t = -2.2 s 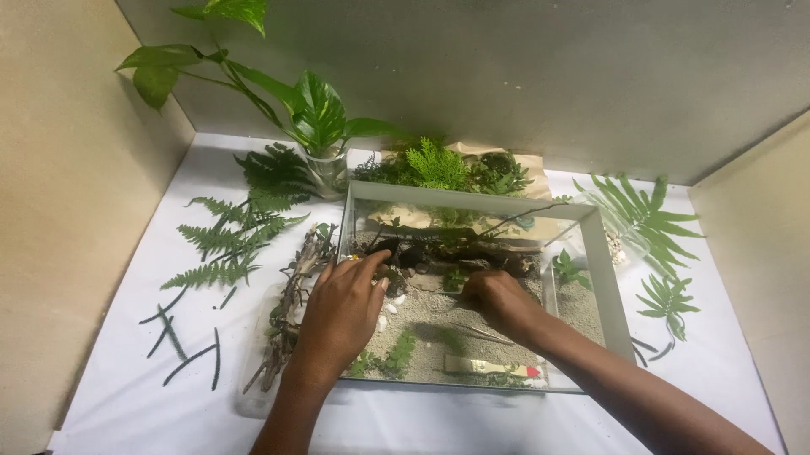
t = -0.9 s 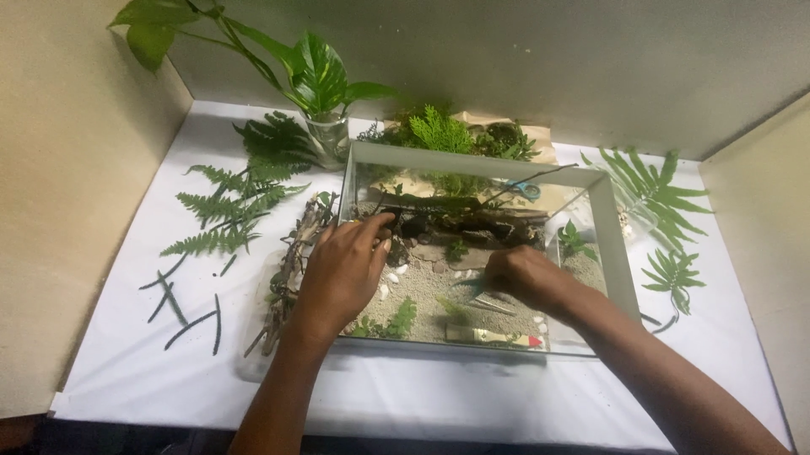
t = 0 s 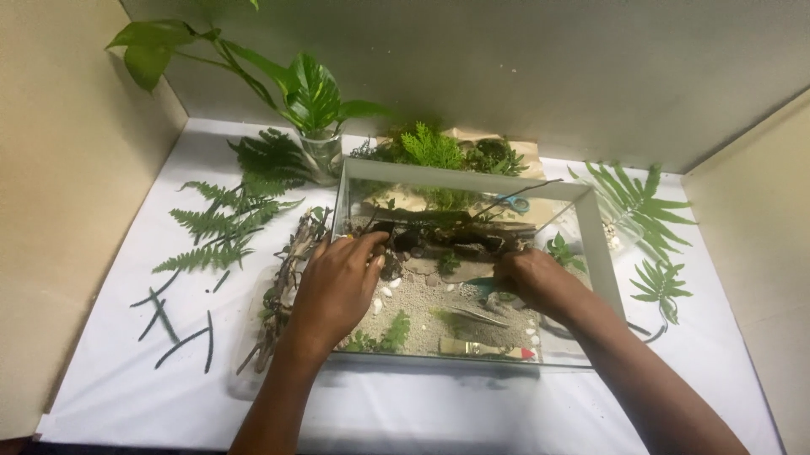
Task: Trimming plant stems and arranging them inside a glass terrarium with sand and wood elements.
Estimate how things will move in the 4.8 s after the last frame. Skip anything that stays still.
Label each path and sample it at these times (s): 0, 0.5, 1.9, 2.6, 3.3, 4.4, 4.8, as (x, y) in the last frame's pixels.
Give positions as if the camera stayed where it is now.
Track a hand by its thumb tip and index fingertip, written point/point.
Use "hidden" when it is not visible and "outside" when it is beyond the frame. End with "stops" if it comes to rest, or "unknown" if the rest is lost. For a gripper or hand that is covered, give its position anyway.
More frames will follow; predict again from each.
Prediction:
teal plastic tool: (481, 283) (482, 284) (436, 247) (444, 254) (440, 252) (429, 226) (426, 230)
small light green fern frond: (447, 321) (447, 321) (436, 315) (444, 291) (456, 258) (475, 235) (476, 228)
left hand: (376, 263)/(380, 240) (377, 261)/(382, 239) (419, 269)/(418, 243) (447, 286)/(434, 282) (436, 283)/(434, 284) (451, 256)/(453, 259) (445, 252)/(448, 252)
right hand: (498, 291)/(498, 292) (503, 283)/(494, 286) (457, 335)/(466, 337) (459, 305)/(461, 306) (458, 288)/(453, 283) (448, 270)/(461, 265) (462, 256)/(471, 262)

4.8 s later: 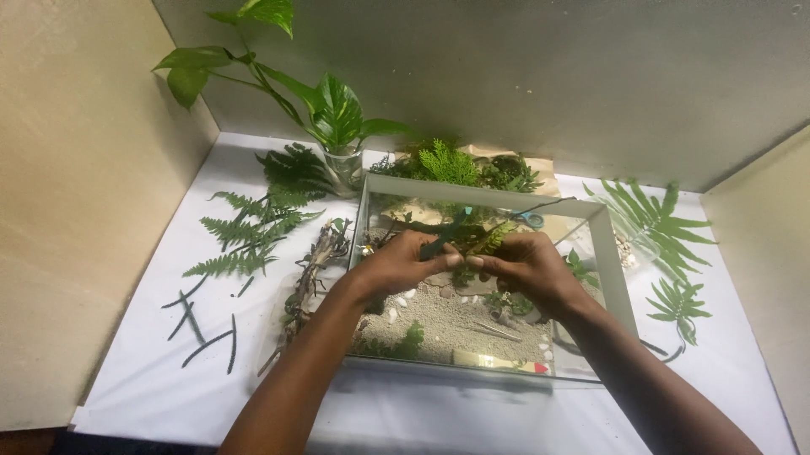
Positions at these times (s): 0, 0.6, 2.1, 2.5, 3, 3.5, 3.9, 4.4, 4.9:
teal plastic tool: (442, 240) (399, 195) (412, 197) (412, 197) (415, 199) stops
small light green fern frond: (490, 239) (417, 258) hidden hidden hidden hidden hidden hidden (418, 270)
left hand: (460, 261)/(463, 262) (417, 199)/(426, 211) (423, 203)/(423, 216) (425, 202)/(422, 220) (425, 205)/(423, 218) (424, 202)/(421, 218) (425, 202)/(423, 218) (425, 206)/(423, 220) (425, 209)/(423, 224)
right hand: (476, 266)/(485, 272) (407, 284)/(423, 288) (392, 284)/(397, 285) (396, 284)/(395, 283) (392, 280)/(392, 277) (393, 274)/(393, 271) (395, 278)/(395, 279) (392, 277)/(394, 278) (401, 283)/(410, 293)

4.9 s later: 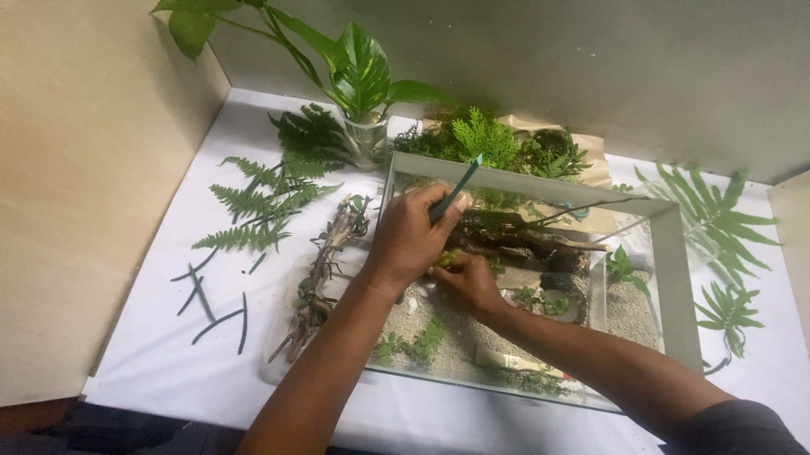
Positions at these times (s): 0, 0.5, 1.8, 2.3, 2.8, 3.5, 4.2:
teal plastic tool: (456, 191) (458, 192) (457, 193) (454, 189) (468, 203) (475, 228) (472, 219)
thin small-leaved vine sprig: (539, 380) (539, 380) (539, 380) (539, 380) (539, 380) (555, 379) (555, 374)
left hand: (463, 200)/(458, 216) (463, 196)/(460, 211) (463, 200)/(457, 212) (464, 199)/(459, 210) (471, 220)/(463, 219) (457, 252)/(463, 242) (463, 245)/(464, 240)
right hand: (425, 273)/(434, 284) (417, 279)/(424, 286) (421, 267)/(424, 268) (440, 257)/(448, 278) (521, 310)/(517, 311) (531, 383)/(523, 362) (541, 347)/(531, 340)

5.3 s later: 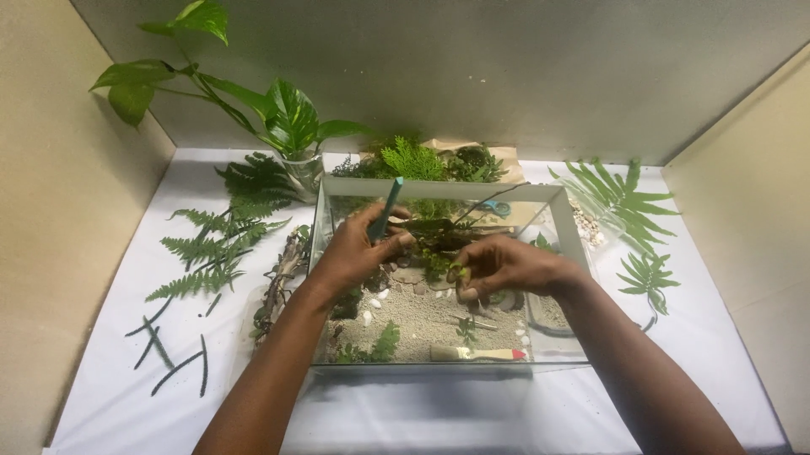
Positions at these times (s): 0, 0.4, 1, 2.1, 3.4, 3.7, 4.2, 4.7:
teal plastic tool: (386, 210) (427, 244) (428, 246) (410, 232) (400, 216) (404, 220) (357, 192) (360, 198)
thin small-leaved vine sprig: (464, 303) (472, 252) (472, 210) (500, 180) (431, 216) (434, 219) (495, 200) (544, 123)
left hand: (412, 236)/(409, 218) (438, 283)/(439, 269) (444, 300)/(444, 276) (424, 271)/(426, 238) (404, 251)/(400, 193) (409, 255)/(401, 191) (373, 201)/(376, 222) (376, 203)/(377, 220)
right hand: (466, 297)/(451, 289) (471, 260)/(460, 246) (467, 241)/(461, 226) (482, 218)/(483, 202) (415, 225)/(415, 223) (418, 235)/(419, 231) (455, 210)/(454, 209) (536, 142)/(538, 143)

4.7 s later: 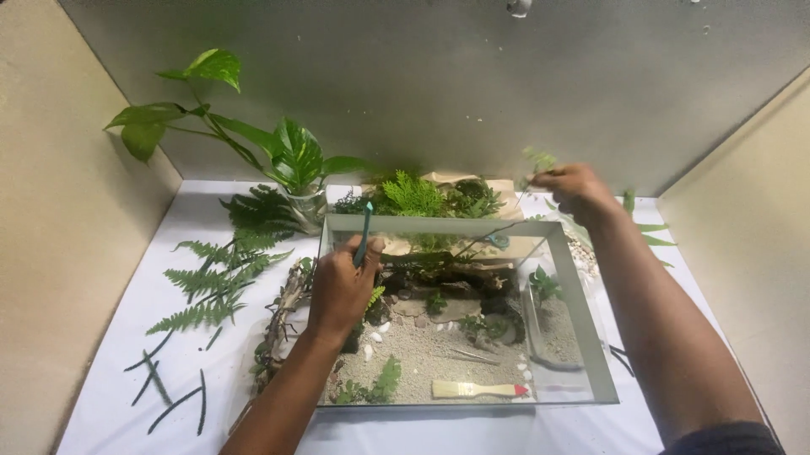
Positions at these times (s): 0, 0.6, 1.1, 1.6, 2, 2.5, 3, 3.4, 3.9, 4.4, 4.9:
teal plastic tool: (363, 235) (367, 235) (364, 234) (354, 229) (361, 232) (369, 235) (372, 234) (377, 236) (381, 241) (390, 246) (376, 241)
thin small-leaved vine sprig: (539, 164) (567, 117) (414, 249) (404, 264) (408, 268) (405, 282) (409, 273) stops
left hand: (379, 241)/(380, 255) (392, 250)/(385, 252) (407, 260)/(402, 246) (405, 250)/(393, 249) (406, 249)/(399, 260) (403, 255)/(399, 251) (397, 256)/(396, 251) (409, 275)/(399, 250) (410, 275)/(404, 251) (407, 287)/(408, 261) (410, 277)/(404, 258)
right hand: (533, 179)/(535, 180) (578, 144)/(577, 131) (421, 272)/(424, 229) (414, 291)/(415, 232) (421, 292)/(420, 289) (419, 295)/(414, 290) (412, 302)/(406, 296) (408, 306)/(402, 298) (401, 301)/(399, 301) (403, 298)/(402, 297) (406, 297)/(408, 293)

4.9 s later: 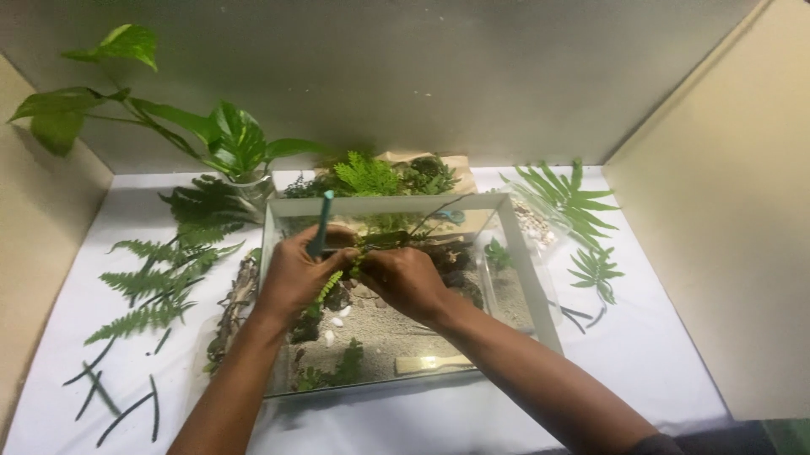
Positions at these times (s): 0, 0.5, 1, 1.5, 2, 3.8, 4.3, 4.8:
teal plastic tool: (321, 225) (311, 209) (284, 205) (301, 227) (306, 245) hidden hidden (328, 271)
thin small-leaved vine sprig: (358, 257) (354, 258) (382, 246) (462, 228) (546, 138) hidden hidden hidden
dark green branched sprig: hidden hidden hidden hidden hidden (445, 170) (452, 148) (447, 120)
left hand: (360, 258)/(353, 240) (306, 219)/(330, 226) (280, 222)/(320, 236) (295, 247)/(328, 271) (302, 263)/(327, 277) unknown
right hand: (359, 279)/(361, 275) (363, 280)/(365, 282) (371, 269)/(372, 270) (463, 239)/(451, 234) (520, 161)/(517, 154) (448, 175)/(445, 174) (449, 154)/(454, 160) (450, 121)/(452, 128)

